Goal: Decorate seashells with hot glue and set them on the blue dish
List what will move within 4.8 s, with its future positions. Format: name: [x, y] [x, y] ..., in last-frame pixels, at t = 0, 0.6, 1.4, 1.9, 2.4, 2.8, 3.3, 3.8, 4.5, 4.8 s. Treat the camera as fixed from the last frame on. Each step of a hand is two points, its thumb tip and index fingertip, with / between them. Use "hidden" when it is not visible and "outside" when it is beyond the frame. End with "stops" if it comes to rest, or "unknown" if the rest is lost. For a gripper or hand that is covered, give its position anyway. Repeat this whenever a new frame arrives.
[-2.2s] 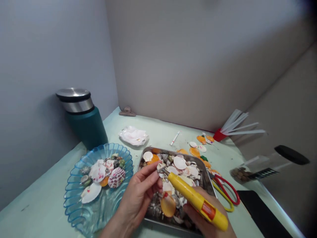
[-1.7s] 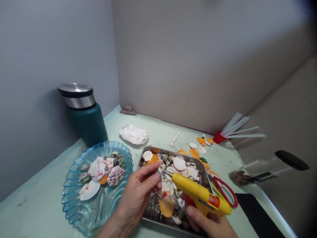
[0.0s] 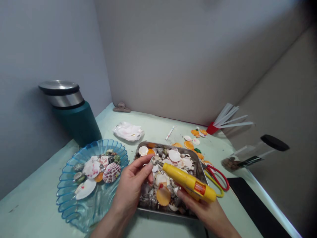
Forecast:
yellow hot glue gun: [189, 182] [190, 184] [192, 188] [192, 187] [193, 194] [195, 181] [194, 180] [192, 181] stops
left hand: [154, 164]/[154, 155] [153, 163]/[156, 158] [154, 164]/[158, 155] [154, 164]/[156, 157] [155, 166]/[157, 158] [157, 169]/[159, 158] [158, 169]/[160, 159] [156, 167]/[155, 156] stops
right hand: [179, 191]/[177, 178] [179, 194]/[176, 181] [178, 194]/[177, 196] [179, 192]/[178, 193] [177, 196]/[175, 196] [184, 194]/[178, 193] [185, 195]/[179, 196] [180, 193]/[176, 185] [180, 193]/[175, 183] [180, 194]/[173, 181]

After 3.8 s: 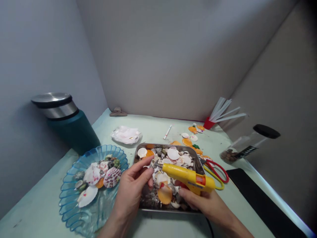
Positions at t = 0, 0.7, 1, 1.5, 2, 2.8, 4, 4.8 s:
yellow hot glue gun: [189, 177] [189, 177] [189, 179] [188, 180] [188, 183] [188, 183] [187, 188] [193, 177]
left hand: [153, 168]/[153, 157] [152, 168]/[152, 156] [152, 166]/[152, 157] [152, 167]/[150, 157] [153, 166]/[152, 158] [152, 166]/[151, 157] [154, 167]/[152, 158] [156, 170]/[158, 160]
right hand: [179, 189]/[174, 183] [178, 190]/[173, 181] [178, 190]/[172, 179] [177, 190]/[173, 181] [178, 192]/[175, 185] [177, 192]/[175, 189] [176, 193]/[175, 193] [182, 190]/[178, 190]

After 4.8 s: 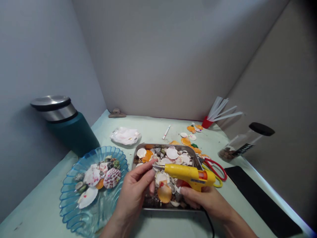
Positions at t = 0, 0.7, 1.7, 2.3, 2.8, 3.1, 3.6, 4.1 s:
yellow hot glue gun: [191, 175] [199, 173] [189, 179] [190, 179] [190, 183] [190, 184] [191, 183] [192, 181]
left hand: [155, 169]/[157, 160] [151, 166]/[153, 158] [153, 169]/[153, 159] [152, 167]/[152, 159] [152, 168]/[151, 159] [152, 168]/[150, 158] [153, 169]/[153, 158] [152, 168]/[155, 159]
right hand: [180, 188]/[177, 189] [183, 186]/[178, 183] [178, 190]/[174, 179] [178, 190]/[174, 181] [178, 188]/[178, 192] [179, 188]/[179, 191] [179, 188]/[179, 192] [179, 190]/[177, 189]

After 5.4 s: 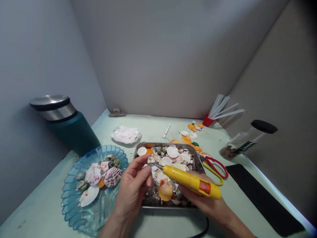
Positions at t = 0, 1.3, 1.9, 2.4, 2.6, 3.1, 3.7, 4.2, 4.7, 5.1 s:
left hand: [150, 166]/[150, 156] [155, 169]/[155, 157] [155, 169]/[155, 158] [154, 168]/[154, 158] [154, 168]/[154, 158] [154, 169]/[154, 158] [154, 169]/[154, 160] [154, 169]/[155, 159] stops
right hand: [180, 187]/[181, 192] [180, 187]/[179, 191] [180, 188]/[179, 192] [181, 186]/[179, 187] [181, 187]/[179, 187] [181, 186]/[179, 187] [180, 187]/[178, 188] [181, 187]/[180, 188] [180, 187]/[176, 185] [181, 187]/[177, 184]

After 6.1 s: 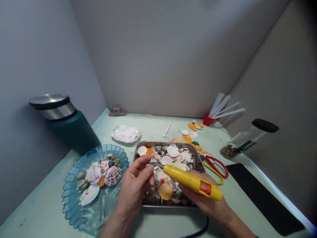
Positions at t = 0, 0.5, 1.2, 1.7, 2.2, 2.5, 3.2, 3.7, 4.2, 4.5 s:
yellow hot glue gun: [193, 182] [191, 181] [192, 171] [193, 172] [200, 164] [200, 163] [201, 162] [206, 160] [209, 161] [212, 160]
left hand: [154, 166]/[154, 157] [154, 167]/[153, 156] [155, 166]/[156, 157] [154, 165]/[154, 156] [150, 164]/[150, 159] [110, 173]/[111, 164] [74, 175]/[78, 168] [123, 176]/[130, 167] [146, 172]/[152, 179] [150, 163]/[153, 170]
right hand: [181, 186]/[181, 190] [180, 185]/[180, 189] [181, 184]/[180, 184] [181, 185]/[179, 183] [184, 170]/[184, 172] [183, 169]/[184, 171] [183, 170]/[186, 174] [190, 168]/[193, 171] [194, 167]/[194, 166] [196, 165]/[195, 164]

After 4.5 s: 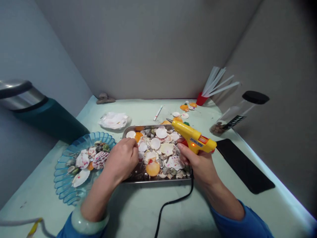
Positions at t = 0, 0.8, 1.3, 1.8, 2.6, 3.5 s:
yellow hot glue gun: [194, 137] [194, 138] [194, 137] [182, 136] [165, 135] [163, 134]
pale white scallop shell: [143, 147] hidden hidden hidden [132, 152] [118, 144]
left hand: [134, 146]/[138, 152] [144, 143]/[138, 143] [143, 142]/[145, 142] [148, 146]/[149, 146] [129, 146]/[129, 143] [116, 146]/[115, 140]

